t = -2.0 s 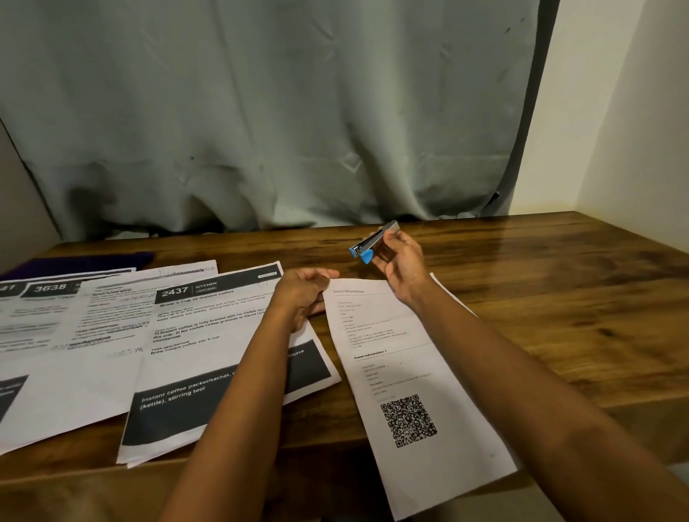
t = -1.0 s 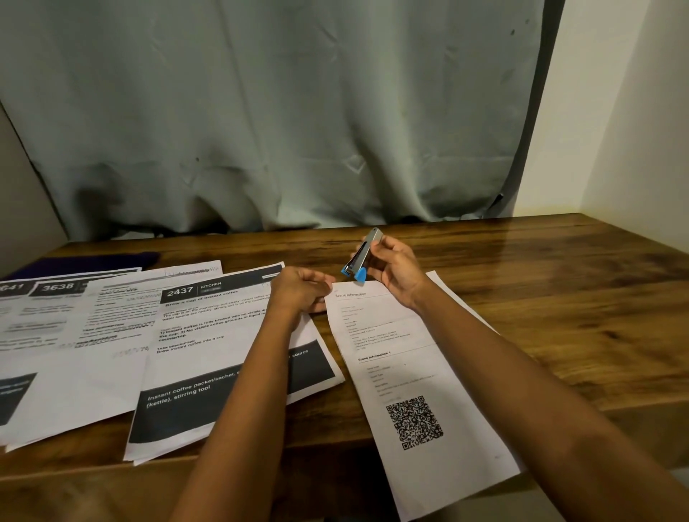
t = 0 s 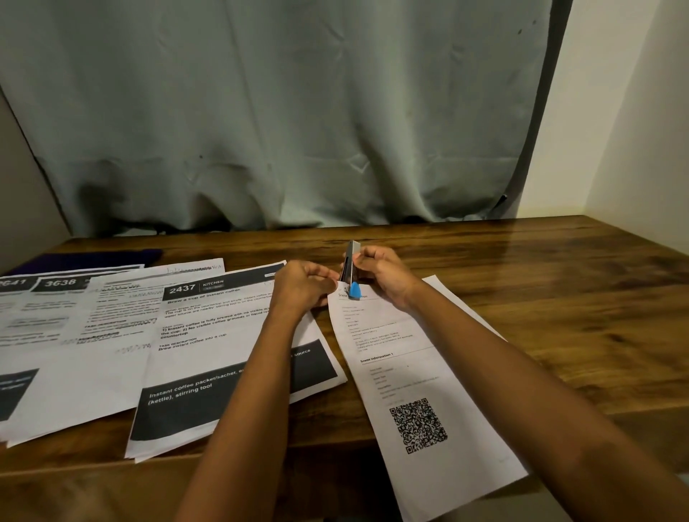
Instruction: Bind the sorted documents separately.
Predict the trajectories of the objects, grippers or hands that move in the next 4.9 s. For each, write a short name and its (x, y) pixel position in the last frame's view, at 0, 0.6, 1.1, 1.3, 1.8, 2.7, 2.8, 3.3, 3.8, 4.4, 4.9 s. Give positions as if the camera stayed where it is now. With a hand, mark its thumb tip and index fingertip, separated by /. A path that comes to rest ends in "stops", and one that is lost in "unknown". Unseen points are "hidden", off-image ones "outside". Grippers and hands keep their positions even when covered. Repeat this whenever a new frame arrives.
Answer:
small blue and metal stapler: (352, 269) (354, 268) (352, 267) (354, 267) (373, 261) hidden hidden hidden (391, 273) stops
white document with QR code: (417, 375) (417, 374) (416, 373) (415, 372) (416, 370) (411, 332) (410, 330) (459, 307) (494, 309) stops
document headed 2437: (226, 348) (226, 348) (226, 348) (226, 348) (226, 348) (226, 348) (226, 348) (226, 348) (226, 348) (247, 351) (324, 341)
left hand: (334, 280)/(338, 277) (357, 289)/(342, 290) (357, 295)/(342, 292) (357, 304)/(344, 294) (348, 296)/(340, 285) (324, 273)/(323, 267) (321, 271)/(324, 266) (337, 261)/(330, 244) (254, 300)/(223, 283) (220, 335)/(172, 315) (268, 322)/(271, 307)
right hand: (353, 257)/(344, 258) (354, 257)/(344, 259) (352, 259)/(343, 257) (356, 255)/(344, 253) (375, 263)/(365, 256) (440, 284)/(440, 290) (445, 291)/(442, 293) (516, 274)/(512, 274) (510, 270)/(521, 264) (301, 320)/(312, 312) (372, 310)/(383, 295)

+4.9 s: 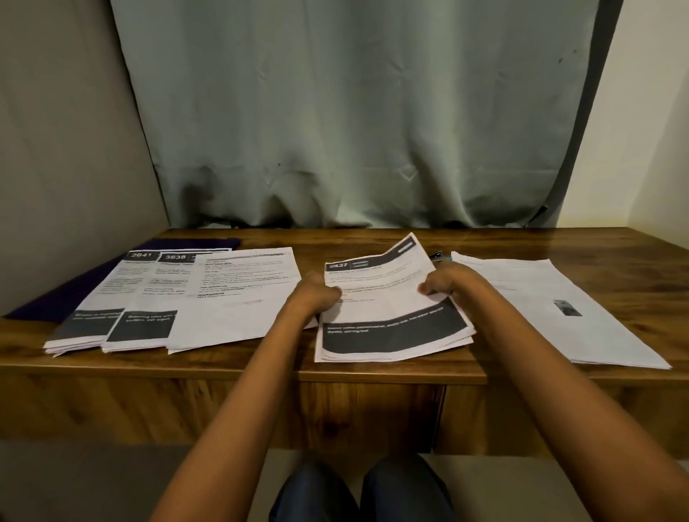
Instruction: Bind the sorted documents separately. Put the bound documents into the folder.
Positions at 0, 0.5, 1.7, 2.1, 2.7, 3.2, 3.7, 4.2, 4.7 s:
white text document with scribbles: (237, 296) (246, 295) (200, 293) (183, 291) (201, 243) (320, 240) (395, 297) (389, 297) (389, 297)
document headed 3638: (157, 299) (157, 299) (154, 309) (189, 351) (256, 327) (319, 304) (398, 348) hidden hidden
document headed 2641: (111, 298) (111, 298) (129, 280) (130, 267) (150, 161) (268, 191) (337, 269) stops
purple plastic envelope folder: (91, 282) (91, 282) (91, 282) (91, 282) (91, 282) (91, 282) (91, 282) (121, 275) (132, 282)
left hand: (337, 290)/(338, 281) (235, 292)/(196, 282) (127, 282)/(83, 299) (140, 288)/(111, 299) (167, 214)/(158, 207) (275, 219)/(267, 222) (336, 287)/(331, 293) (191, 280)/(166, 281) (213, 300)/(203, 307)
right hand: (420, 289)/(428, 279) (341, 270)/(351, 268) (250, 286)/(249, 286) (238, 287)/(231, 281) (250, 243)/(251, 261) (364, 230)/(361, 228) (425, 273)/(436, 267) (312, 260)/(323, 252) (228, 276)/(243, 263)

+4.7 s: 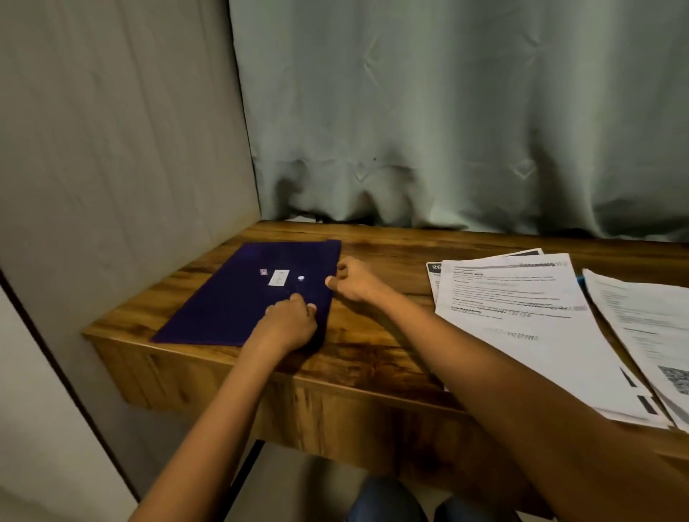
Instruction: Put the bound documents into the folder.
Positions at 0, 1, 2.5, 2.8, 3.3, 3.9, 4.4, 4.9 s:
white text document with scribbles: (522, 325) (522, 325) (517, 325) (515, 322) (522, 318) (535, 313) (540, 292) (528, 319)
purple plastic envelope folder: (258, 291) (277, 312) (299, 317) (300, 317) (298, 317) stops
left hand: (310, 302)/(299, 306) (306, 298)/(301, 285) (400, 313)/(391, 293) stops
right hand: (325, 277)/(338, 264) (314, 285)/(331, 279) (521, 290)/(563, 279) (535, 299)/(576, 277) (563, 277)/(575, 265) (579, 262)/(580, 255) (603, 229)/(603, 224) (563, 291)/(564, 273)

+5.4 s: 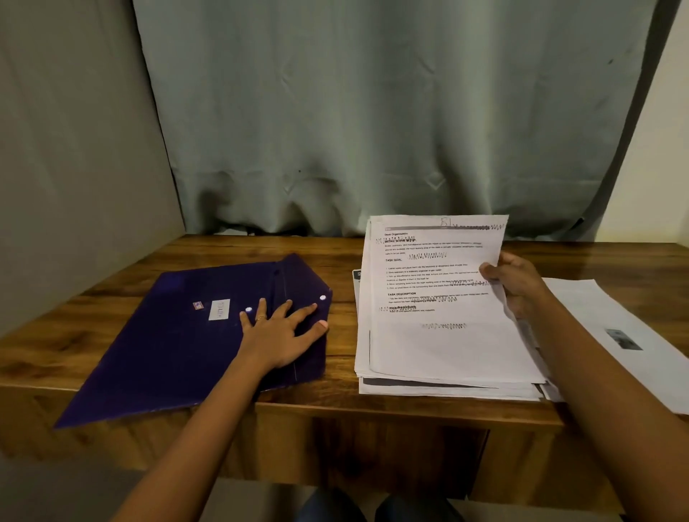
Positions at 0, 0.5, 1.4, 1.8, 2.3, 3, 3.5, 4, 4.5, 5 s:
white text document with scribbles: (444, 299) (441, 298) (440, 302) (441, 296) (435, 296) (431, 193) (419, 221) (423, 223) (340, 223) (253, 215)
document headed 3638: (431, 380) (431, 380) (422, 373) (424, 370) (421, 322) stops
purple plastic envelope folder: (202, 335) (203, 334) (217, 334) (213, 333) (213, 333) (213, 333) (213, 333) (213, 333) (222, 331) (234, 333)
left hand: (324, 324)/(314, 302) (324, 322)/(314, 302) (353, 269)/(335, 252) (378, 245)/(363, 228) (374, 233)/(379, 227) (372, 127)/(372, 124) (370, 206)/(366, 200) (285, 221)/(290, 223) (267, 297)/(258, 289) (314, 313)/(298, 295)
right hand: (480, 271)/(478, 256) (480, 268)/(480, 255) (480, 268)/(479, 261) (480, 262)/(480, 252) (469, 253)/(471, 244) (481, 170)/(480, 161) (462, 221)/(462, 203) (469, 228)/(461, 222) (374, 254)/(366, 252) (292, 268)/(280, 255)

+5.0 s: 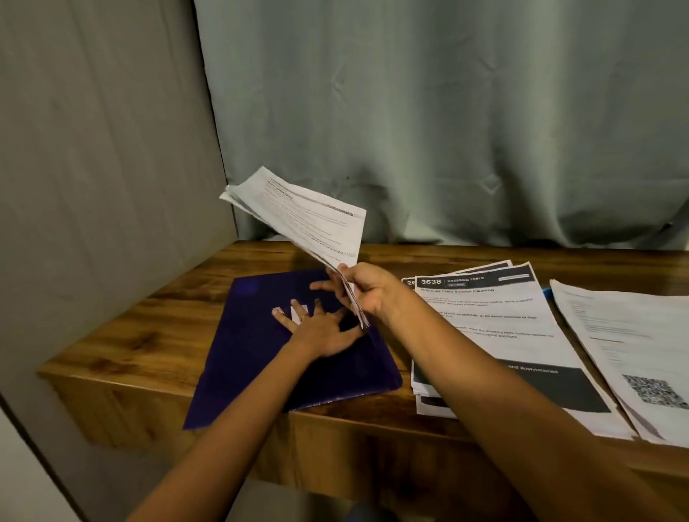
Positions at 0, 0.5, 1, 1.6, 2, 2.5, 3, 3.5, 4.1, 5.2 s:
white text document with scribbles: (307, 224) (371, 264) (394, 290) (364, 303) (343, 311) (294, 322) (279, 324) stops
document headed 3638: (495, 339) (495, 339) (495, 339) (495, 339) (495, 339) (495, 339) (495, 339) (495, 339) (504, 339) (510, 335)
purple plastic envelope folder: (289, 342) (283, 345) (249, 328) (246, 329) (264, 326) (281, 323) (281, 325) (279, 331) (291, 336) (289, 335)
left hand: (364, 323)/(347, 303) (353, 329)/(339, 306) (300, 313)/(306, 300) (312, 306)/(315, 287) (334, 297)/(331, 286) (340, 300)/(340, 293) (342, 298)/(342, 293) (346, 322)/(346, 310) (378, 302)/(386, 286) (405, 331)/(400, 312)
right hand: (344, 277)/(331, 264) (417, 285)/(407, 280) (440, 283)/(435, 280) (413, 292)/(410, 290) (371, 291)/(379, 283) (360, 320)/(342, 309) (346, 311)/(341, 310) (407, 290)/(398, 283) (523, 314)/(550, 302) (529, 314)/(535, 308)

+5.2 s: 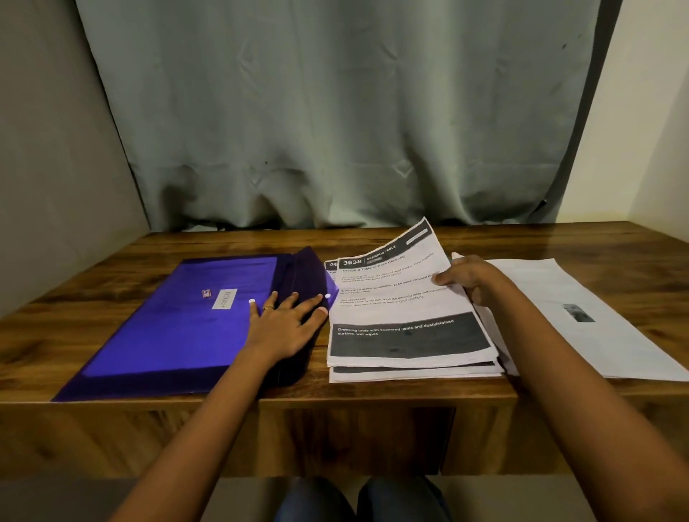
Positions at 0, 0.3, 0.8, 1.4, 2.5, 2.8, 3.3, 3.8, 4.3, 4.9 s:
document headed 3638: (404, 300) (414, 235) (365, 250) (357, 263) (344, 268) (330, 273) (293, 294) (264, 300) (211, 313) (196, 311)
purple plastic envelope folder: (196, 323) (195, 323) (192, 321) (190, 321) (185, 317) (186, 317) (187, 314) (190, 310) stops
left hand: (323, 309)/(319, 292) (322, 307)/(319, 292) (301, 305)/(303, 311) (247, 295)/(247, 290) (235, 294)/(238, 279) (238, 293)/(241, 278) (245, 285)/(244, 272) (248, 284)/(249, 274) (246, 285)/(250, 275) (252, 282)/(251, 272)
right hand: (431, 283)/(438, 278) (450, 222)/(452, 216) (403, 237)/(410, 228) (392, 247)/(400, 239) (388, 269)/(390, 264) (372, 274)/(372, 267) (342, 287)/(341, 278) (304, 287)/(311, 281) (293, 286)/(277, 280) (277, 289)/(270, 282)

